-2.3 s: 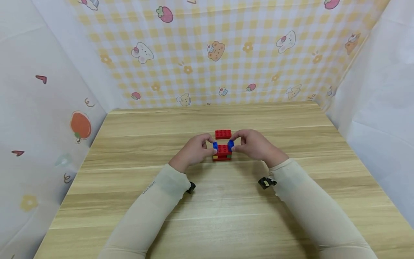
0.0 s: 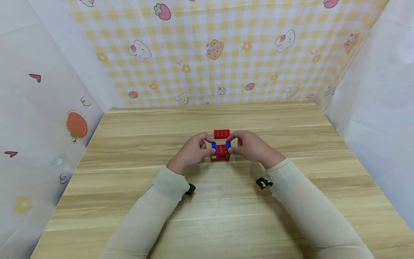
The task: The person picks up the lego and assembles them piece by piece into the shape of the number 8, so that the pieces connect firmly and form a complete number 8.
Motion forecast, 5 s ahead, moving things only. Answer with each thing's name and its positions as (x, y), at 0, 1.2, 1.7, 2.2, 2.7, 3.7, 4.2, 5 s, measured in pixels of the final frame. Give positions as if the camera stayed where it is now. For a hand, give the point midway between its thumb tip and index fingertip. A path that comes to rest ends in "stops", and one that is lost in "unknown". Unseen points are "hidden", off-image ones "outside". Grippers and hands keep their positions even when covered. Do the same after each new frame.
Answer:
right hand: (225, 147) (226, 131) (225, 132) (225, 133) (224, 134) (226, 131) (227, 133) (226, 141)

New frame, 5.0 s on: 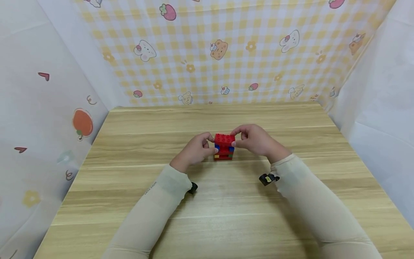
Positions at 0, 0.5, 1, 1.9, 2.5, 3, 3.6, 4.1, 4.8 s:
left hand: (215, 147) (215, 147) (214, 147) (216, 143) (216, 143) (216, 143) (215, 141) (215, 134) (217, 139)

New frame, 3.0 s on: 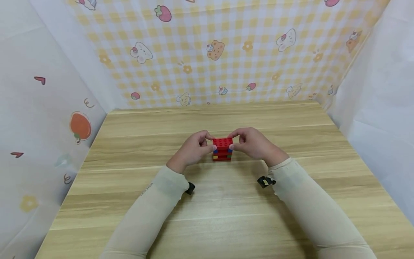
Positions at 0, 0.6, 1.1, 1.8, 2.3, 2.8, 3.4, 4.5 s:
long red lego brick: (223, 144) (222, 141) (222, 136) (223, 136) (225, 137) (223, 137) stops
left hand: (214, 144) (213, 141) (213, 135) (215, 140) (217, 141) (216, 141) (215, 141) (214, 148)
right hand: (227, 144) (227, 140) (226, 135) (227, 135) (228, 137) (226, 138) (225, 147) (226, 149)

